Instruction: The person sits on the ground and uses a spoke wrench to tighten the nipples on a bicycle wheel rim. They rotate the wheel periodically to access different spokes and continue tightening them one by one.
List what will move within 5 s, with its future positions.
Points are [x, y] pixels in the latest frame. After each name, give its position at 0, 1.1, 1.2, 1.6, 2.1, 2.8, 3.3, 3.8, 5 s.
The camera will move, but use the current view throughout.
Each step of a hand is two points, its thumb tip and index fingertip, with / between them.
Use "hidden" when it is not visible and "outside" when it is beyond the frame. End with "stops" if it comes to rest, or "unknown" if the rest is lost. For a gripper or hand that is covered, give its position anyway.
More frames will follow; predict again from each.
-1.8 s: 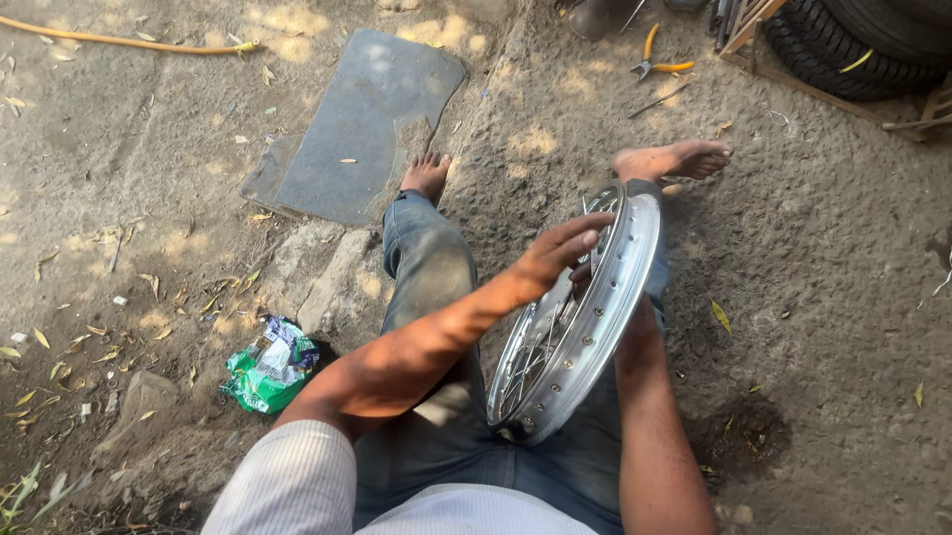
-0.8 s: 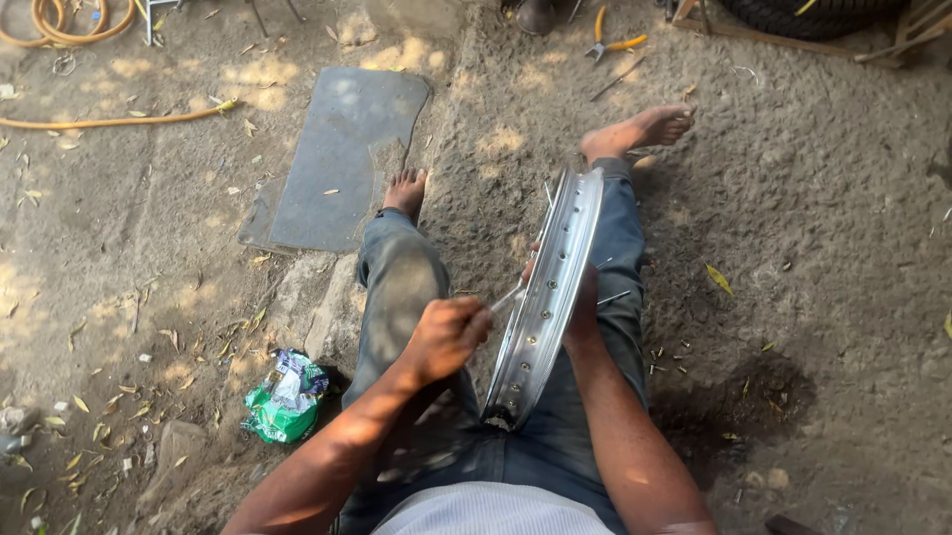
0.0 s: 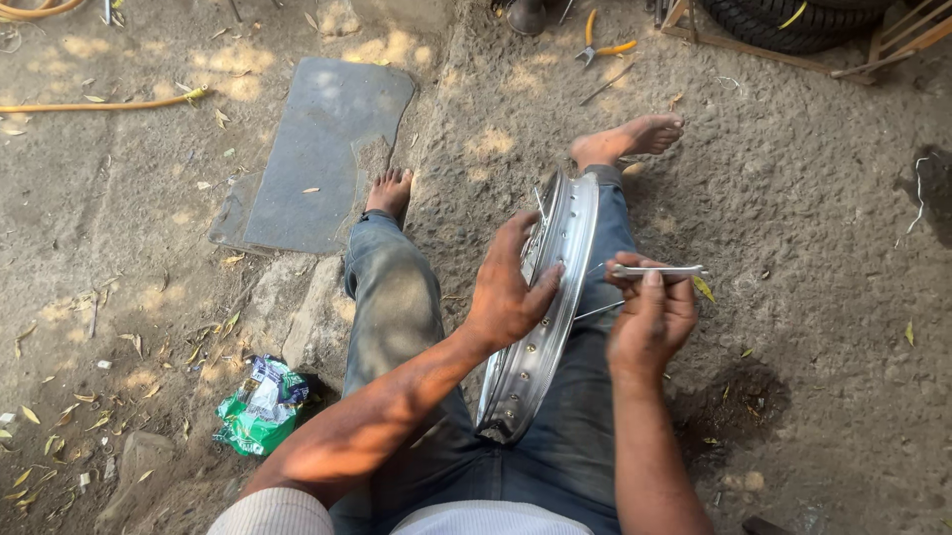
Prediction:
thin metal spoke wrench: [657, 272] hidden hidden hidden [608, 290] hidden hidden [623, 276] hidden
left hand: [560, 268]/[546, 234] [559, 276]/[544, 289] [559, 276]/[547, 289] [557, 276]/[552, 288] [560, 277]/[549, 283] [558, 282]/[544, 234] [553, 273]/[532, 213] [565, 283]/[550, 293] [564, 294]/[553, 233]
right hand: [645, 275]/[634, 271] [574, 292]/[569, 300] [572, 297]/[563, 301] [584, 302]/[582, 294] [607, 294]/[609, 279] [565, 261]/[546, 247] [587, 247]/[580, 240] [619, 270]/[629, 268] [581, 260]/[568, 244]

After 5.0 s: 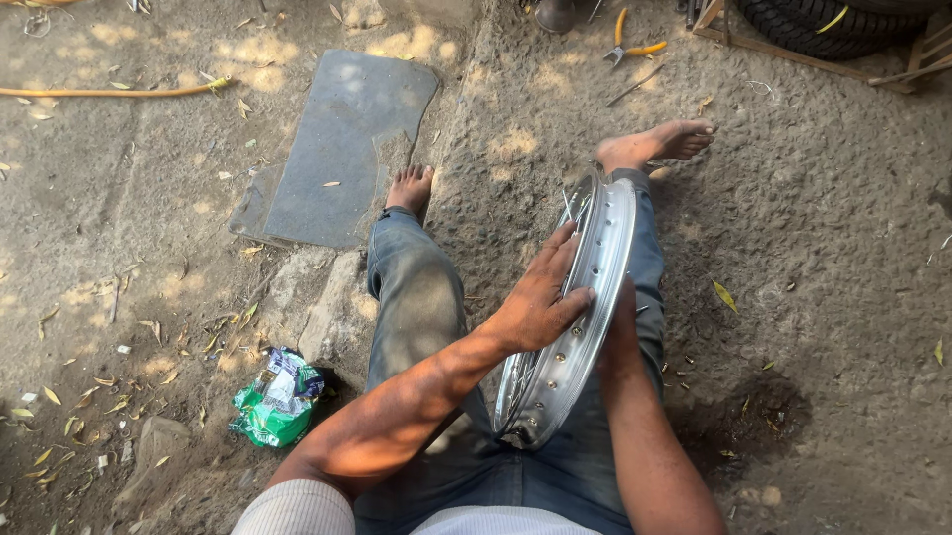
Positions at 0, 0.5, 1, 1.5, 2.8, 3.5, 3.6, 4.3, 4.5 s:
left hand: [587, 294]/[577, 231] [577, 289]/[569, 220] [539, 308]/[566, 286] [591, 252]/[601, 245] [596, 240]/[595, 230] stops
right hand: [604, 260]/[591, 243] [592, 263]/[575, 254] [609, 333]/[606, 324] [575, 345]/[566, 343] [556, 338]/[548, 336] stops

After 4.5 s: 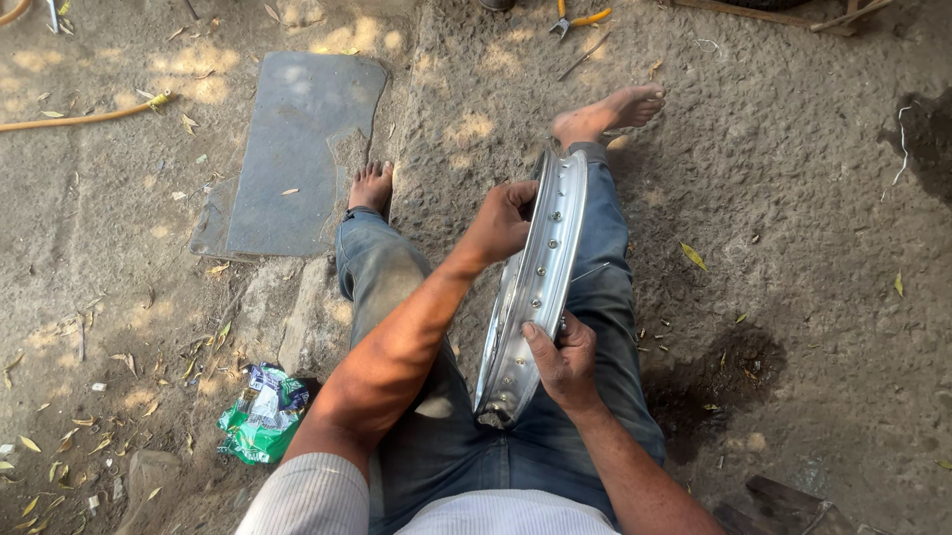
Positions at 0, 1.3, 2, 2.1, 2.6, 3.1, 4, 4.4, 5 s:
thin metal spoke wrench: hidden hidden hidden hidden [588, 207] [586, 210] [587, 210] [644, 220] [640, 238]
left hand: [558, 222]/[558, 207] [562, 222]/[559, 211] [564, 223]/[562, 211] [563, 227]/[565, 213] [565, 229]/[568, 220] [563, 231]/[569, 219] [565, 230]/[571, 219] [558, 238]/[566, 230] [537, 206]/[556, 220]
right hand: [528, 330]/[523, 327] [527, 328]/[523, 329] [562, 232]/[578, 218] [558, 229]/[574, 215] [566, 222]/[570, 208] [567, 220]/[571, 207] [566, 218]/[571, 209] [618, 214]/[618, 214] [621, 316]/[624, 321]

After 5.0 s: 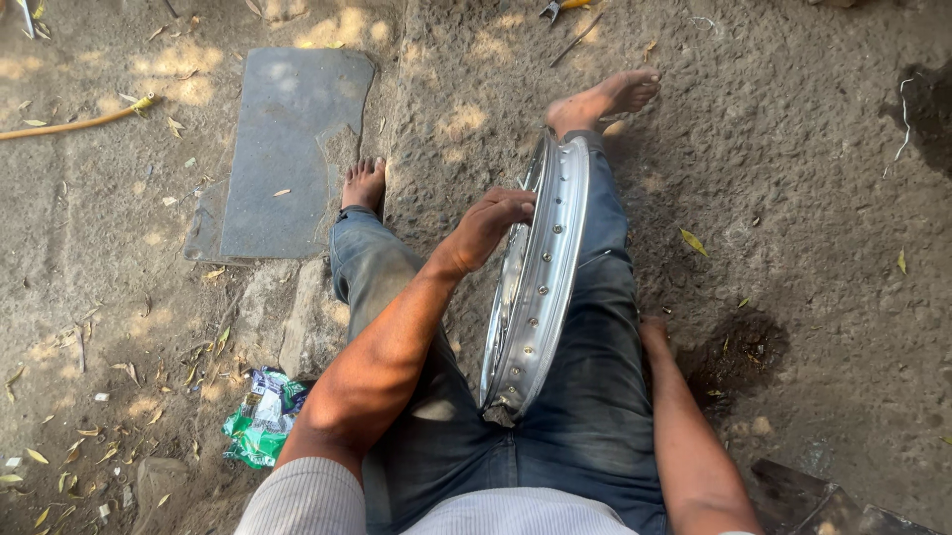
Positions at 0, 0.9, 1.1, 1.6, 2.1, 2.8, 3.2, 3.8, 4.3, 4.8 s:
silver spoked wheel rim: [537, 279] [533, 280] [538, 282] [533, 284] [533, 288] [534, 287] [524, 287] [517, 291] stops
thin metal spoke wrench: [637, 231] [633, 254] [618, 252] [608, 249] [610, 237] hidden hidden hidden hidden hidden
left hand: [530, 202]/[551, 215] [552, 227]/[549, 242] [558, 229]/[541, 248] [553, 243]/[554, 255] [551, 248]/[555, 257] [549, 251]/[557, 256] [547, 245]/[549, 256] [537, 250]/[513, 181] [532, 251]/[535, 185] [512, 206]/[517, 211]
right hand: [621, 306]/[624, 311] [647, 247]/[634, 251] [622, 246]/[612, 245] [603, 254]/[596, 247] [596, 234]/[605, 216] [615, 218]/[567, 211] [583, 210]/[552, 197] [560, 210]/[531, 200] [549, 227]/[527, 226] [538, 233]/[521, 227]

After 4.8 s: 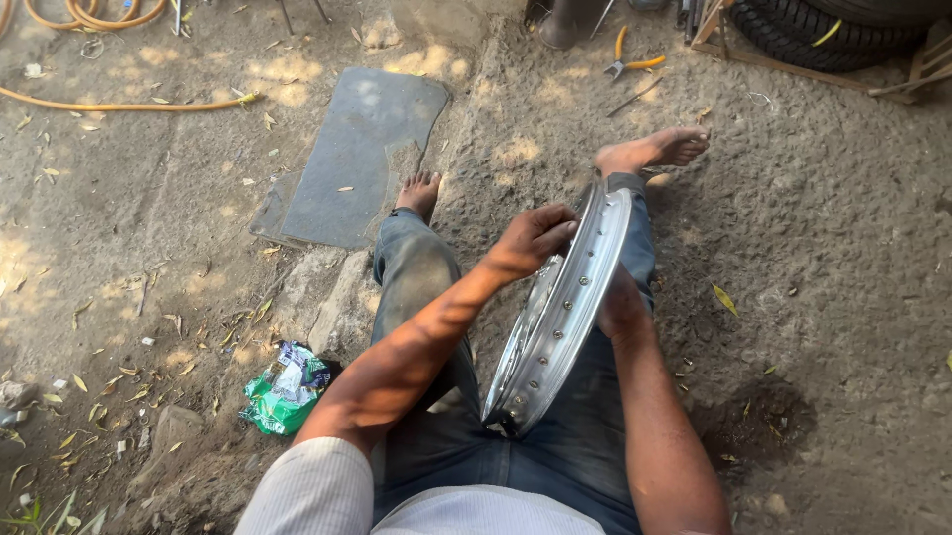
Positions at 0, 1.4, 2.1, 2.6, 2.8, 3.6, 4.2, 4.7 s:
thin metal spoke wrench: hidden [699, 274] hidden hidden hidden [624, 309] [644, 233] [641, 268]
left hand: [576, 224]/[580, 230] [611, 265]/[605, 204] [596, 253]/[575, 271] [585, 250]/[582, 259] [586, 250]/[583, 257] [585, 252]/[583, 255] [591, 258]/[596, 262] [598, 249]/[595, 260]
right hand: [594, 259]/[578, 251] [698, 270]/[687, 256] [609, 277]/[605, 260] [614, 279]/[614, 274] [607, 278]/[604, 271] [625, 299]/[622, 290] [644, 232]/[635, 224] [645, 264]/[645, 258]

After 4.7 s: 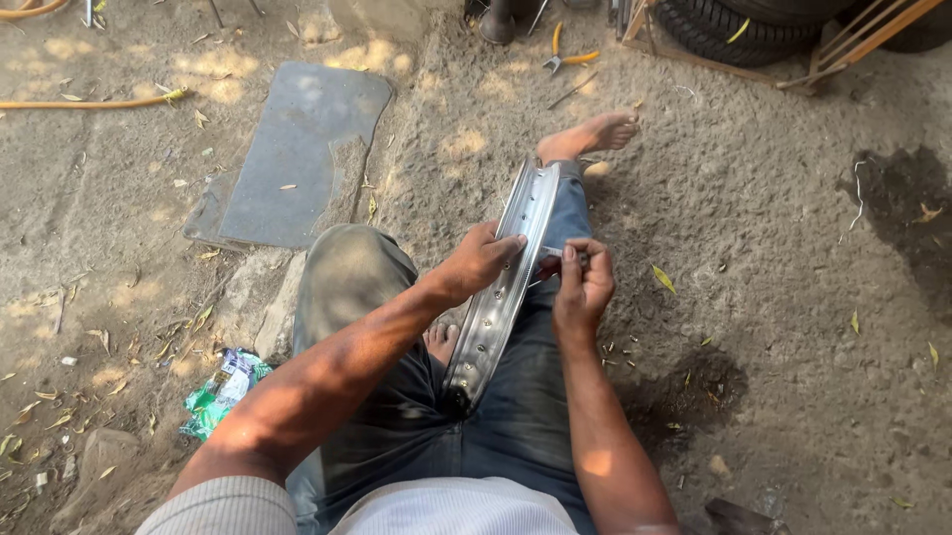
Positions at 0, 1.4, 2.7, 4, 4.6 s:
thin metal spoke wrench: [564, 254] hidden hidden hidden [580, 235]
right hand: [566, 250]/[567, 244] [537, 277]/[543, 272] [536, 283]/[544, 278] [546, 282]/[546, 270] [564, 235]/[568, 229]

